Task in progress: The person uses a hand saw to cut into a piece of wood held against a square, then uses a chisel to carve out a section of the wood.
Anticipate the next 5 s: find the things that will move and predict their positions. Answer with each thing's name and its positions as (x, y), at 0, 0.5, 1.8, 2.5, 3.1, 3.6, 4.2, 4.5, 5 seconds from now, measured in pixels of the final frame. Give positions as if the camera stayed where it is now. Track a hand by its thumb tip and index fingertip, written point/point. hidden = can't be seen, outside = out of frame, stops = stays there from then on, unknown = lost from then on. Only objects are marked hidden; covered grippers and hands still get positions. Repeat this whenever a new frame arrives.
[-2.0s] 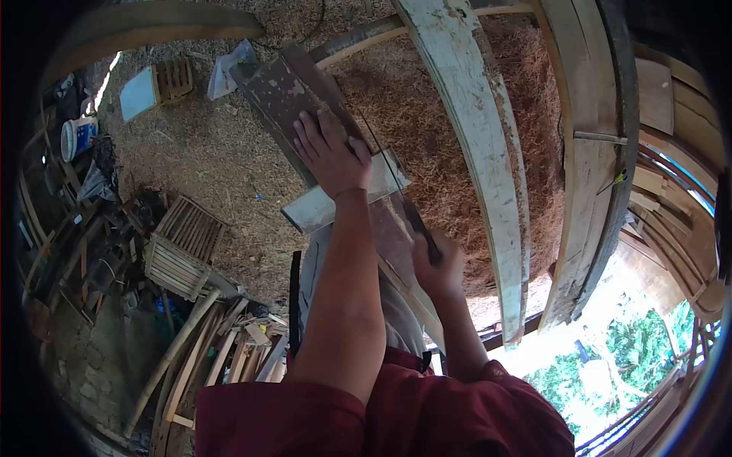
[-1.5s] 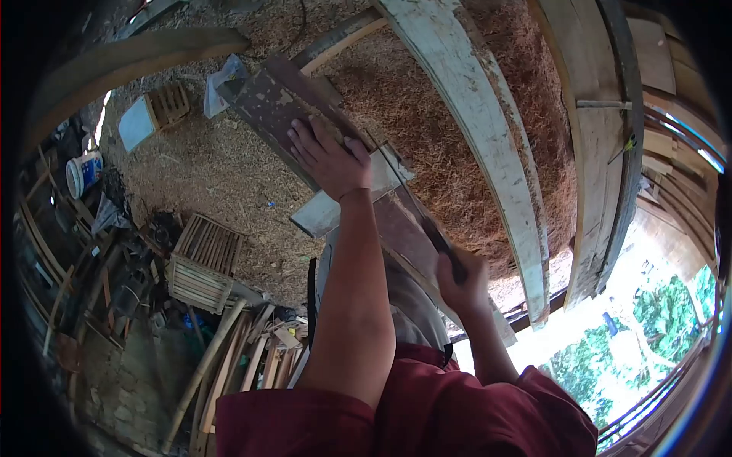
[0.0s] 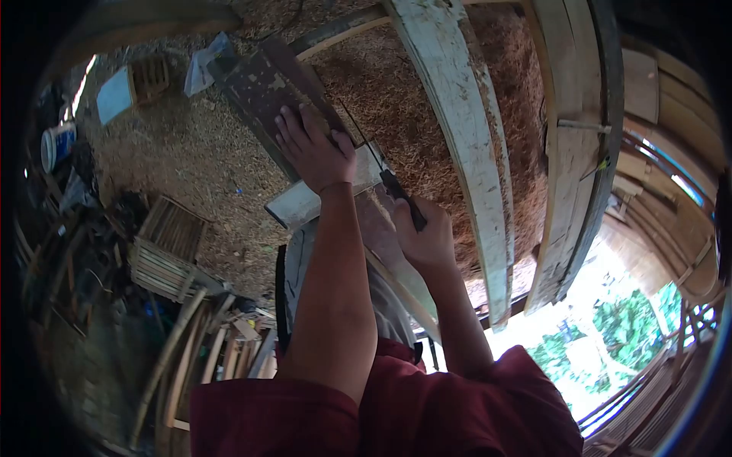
hand saw with black handle: (381, 168) (389, 194) (397, 209) (400, 205) (403, 220) (394, 192) (389, 177) (387, 173) (407, 217)
right hand: (403, 208)/(406, 221) (412, 231)/(403, 204) (413, 254)/(408, 228) (411, 248)/(409, 222) (413, 263)/(412, 236) (404, 240)/(407, 213) (399, 231)/(402, 207) (402, 231)/(398, 202) (416, 264)/(416, 240)

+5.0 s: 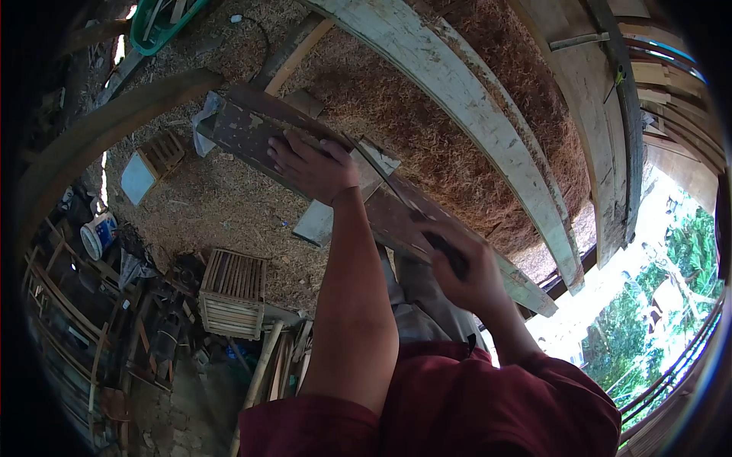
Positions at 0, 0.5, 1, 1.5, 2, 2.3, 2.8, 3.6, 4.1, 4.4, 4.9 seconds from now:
hand saw with black handle: (405, 203) (370, 170) (411, 209) (378, 175) (414, 219) (394, 196) (381, 183) (367, 172) stops
right hand: (429, 250)/(422, 224) (403, 219)/(397, 195) (439, 256)/(429, 228) (419, 224)/(402, 197) (439, 254)/(425, 226) (437, 240)/(415, 213) (413, 221)/(394, 196) (394, 204)/(382, 180) (394, 202)/(382, 177) (386, 212)/(380, 185) (382, 206)/(381, 179)

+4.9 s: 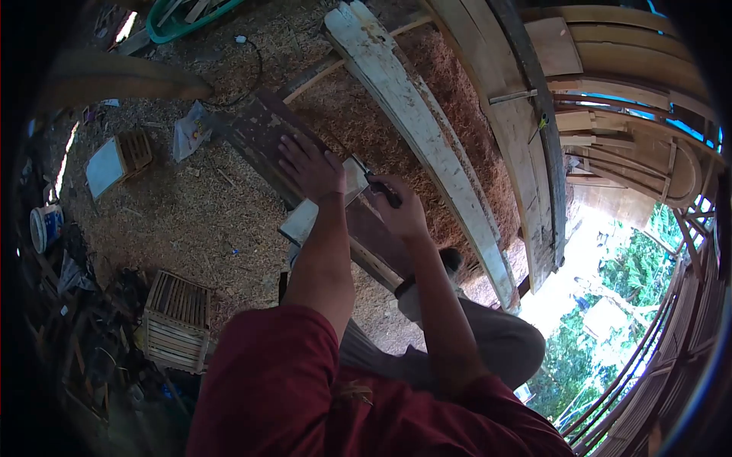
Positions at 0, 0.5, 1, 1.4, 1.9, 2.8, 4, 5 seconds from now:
hand saw with black handle: (365, 171) (361, 169) (376, 182) (378, 186) (386, 190) (389, 196) (400, 204) (402, 209)
left hand: (325, 150)/(295, 134) (326, 146)/(295, 135) (327, 153)/(299, 142) (331, 158)/(299, 149) (330, 157)/(301, 146) stops
right hand: (376, 195)/(374, 177) (371, 185)/(382, 200) (386, 191)/(390, 202) (390, 200)/(397, 213) (405, 207)/(409, 218) (404, 213)/(408, 221) (419, 228)/(421, 237) (418, 236)/(411, 224)

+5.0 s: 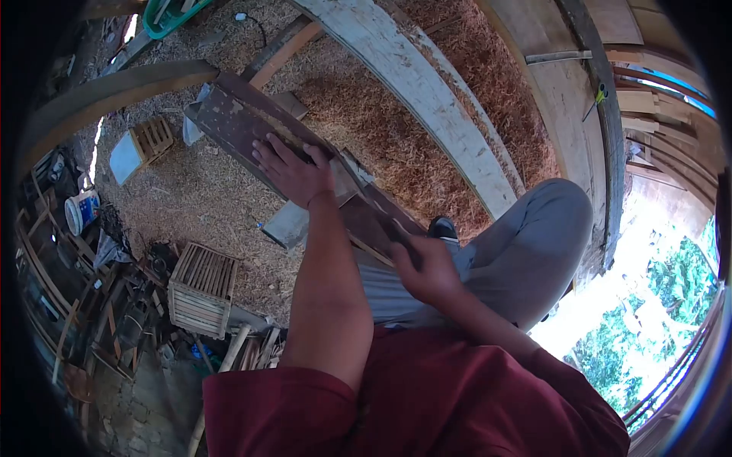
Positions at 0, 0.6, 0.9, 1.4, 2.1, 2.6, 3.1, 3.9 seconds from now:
hand saw with black handle: (377, 209) (363, 192) (356, 181) (381, 214) (380, 215) (356, 184) (377, 213) (354, 188)
right hand: (394, 248)/(390, 229) (375, 225)/(386, 235) (376, 220)/(379, 221) (397, 257)/(405, 266) (397, 255)/(404, 260) (370, 216)/(377, 220) (397, 244)/(401, 245) (379, 227)/(387, 238)

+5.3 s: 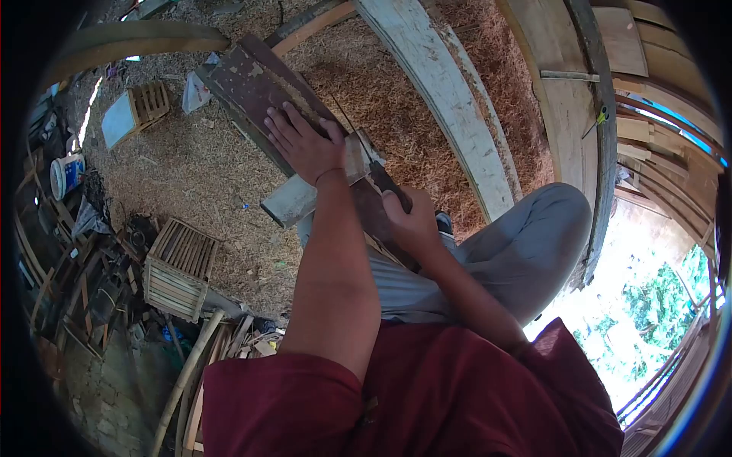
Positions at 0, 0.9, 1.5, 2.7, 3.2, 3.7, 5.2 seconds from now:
hand saw with black handle: (371, 160) (397, 193) (389, 190) (373, 166) (394, 197) (380, 178) (374, 165)
right hand: (388, 195)/(386, 202) (410, 231)/(413, 242) (406, 230)/(408, 229) (393, 202)/(393, 211) (410, 234)/(411, 243) (399, 214)/(398, 220) (391, 197)/(398, 208)

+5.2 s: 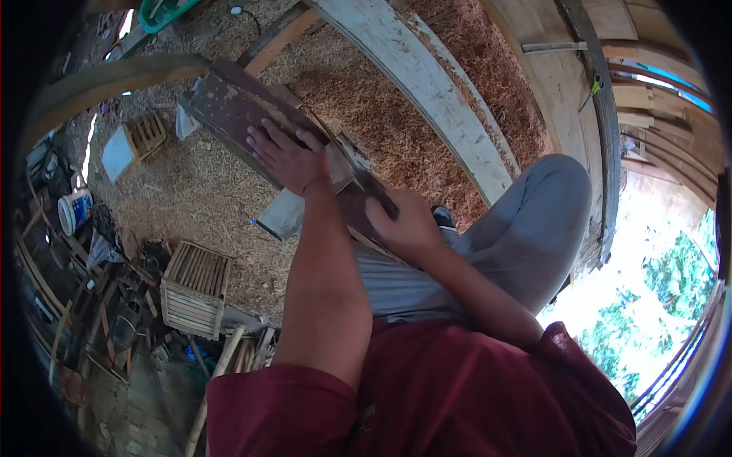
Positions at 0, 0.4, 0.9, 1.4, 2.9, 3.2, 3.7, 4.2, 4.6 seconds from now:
hand saw with black handle: (353, 169) (369, 187) (373, 187) (356, 171) (370, 194) (363, 177) (379, 192) (360, 175) (373, 190)
right hand: (374, 199)/(384, 210) (389, 223)/(397, 229) (389, 214)/(400, 222) (374, 201)/(382, 207) (395, 231)/(404, 242) (384, 212)/(393, 221) (394, 233)/(401, 233) (378, 212)/(386, 216) (387, 232)/(396, 237)

